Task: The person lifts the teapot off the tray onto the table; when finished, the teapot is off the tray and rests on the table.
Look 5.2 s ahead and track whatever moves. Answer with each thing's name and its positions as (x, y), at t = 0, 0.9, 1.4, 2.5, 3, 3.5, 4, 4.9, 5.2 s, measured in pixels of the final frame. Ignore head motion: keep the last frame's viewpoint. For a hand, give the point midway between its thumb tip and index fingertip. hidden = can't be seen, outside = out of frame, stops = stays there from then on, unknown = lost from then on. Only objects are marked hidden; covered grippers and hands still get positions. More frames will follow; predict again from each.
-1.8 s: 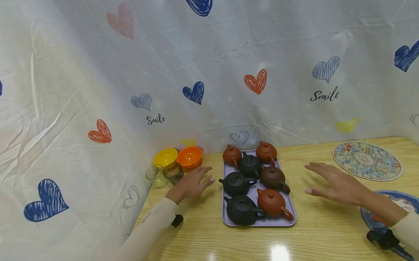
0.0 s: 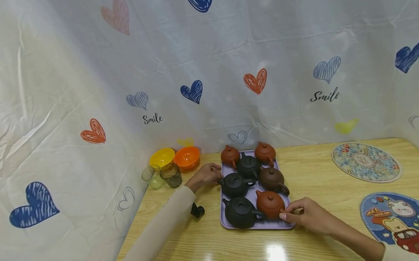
red clay teapot: (270, 204) (273, 205) (278, 199) (295, 159) (293, 153) (290, 151) stops
right hand: (281, 218) (287, 212) (294, 200) (307, 157) (303, 150) (299, 147) (298, 143) (304, 141) (307, 146)

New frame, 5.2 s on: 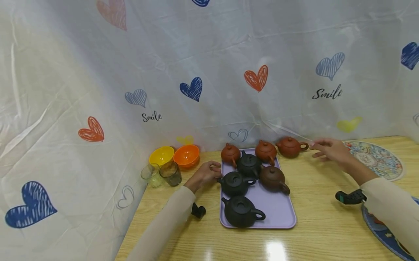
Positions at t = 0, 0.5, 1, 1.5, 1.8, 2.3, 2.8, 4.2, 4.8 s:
brown clay teapot: (272, 178) (272, 178) (272, 178) (272, 178) (272, 178) (272, 178) (273, 180) (292, 160) (295, 161)
right hand: (308, 145) (301, 168) (286, 187) (280, 188) (279, 189) (279, 189) (283, 185) (305, 159) (307, 158)

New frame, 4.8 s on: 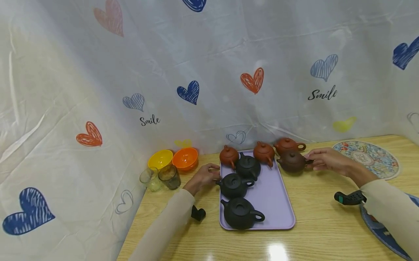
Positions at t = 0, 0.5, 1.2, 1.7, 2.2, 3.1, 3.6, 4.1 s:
right hand: (305, 158) (303, 160) (304, 160) (314, 153) (293, 177) (253, 219) stops

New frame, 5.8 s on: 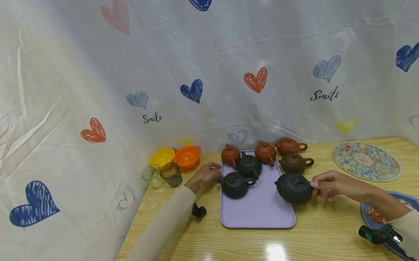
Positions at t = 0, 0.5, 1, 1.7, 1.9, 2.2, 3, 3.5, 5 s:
black clay teapot: (294, 188) (304, 186) stops
black clay teapot: (234, 186) (234, 186) (234, 186) (234, 186) (234, 186) (234, 186) (234, 186) (236, 186) (245, 195)
right hand: (313, 188) (322, 186) (321, 186) (329, 171) (321, 170) (288, 180) (247, 183) (246, 186) (262, 195)

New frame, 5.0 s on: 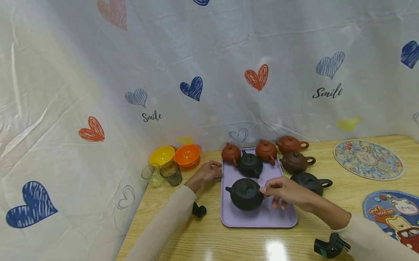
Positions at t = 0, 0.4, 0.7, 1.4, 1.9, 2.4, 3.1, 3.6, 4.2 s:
black clay teapot: (246, 194) (265, 204) (279, 213) (312, 222) (320, 220) stops
right hand: (263, 195) (284, 204) (301, 211) (334, 218) (342, 217) (339, 215) (333, 194) (278, 173) (253, 167)

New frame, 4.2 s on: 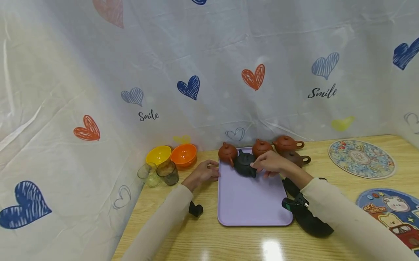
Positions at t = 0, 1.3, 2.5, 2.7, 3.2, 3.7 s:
black clay teapot: (245, 165) (247, 166) (279, 152) (292, 145) (315, 143) (317, 146)
right hand: (250, 166) (253, 171) (294, 154) (308, 146) (328, 143) (332, 143)

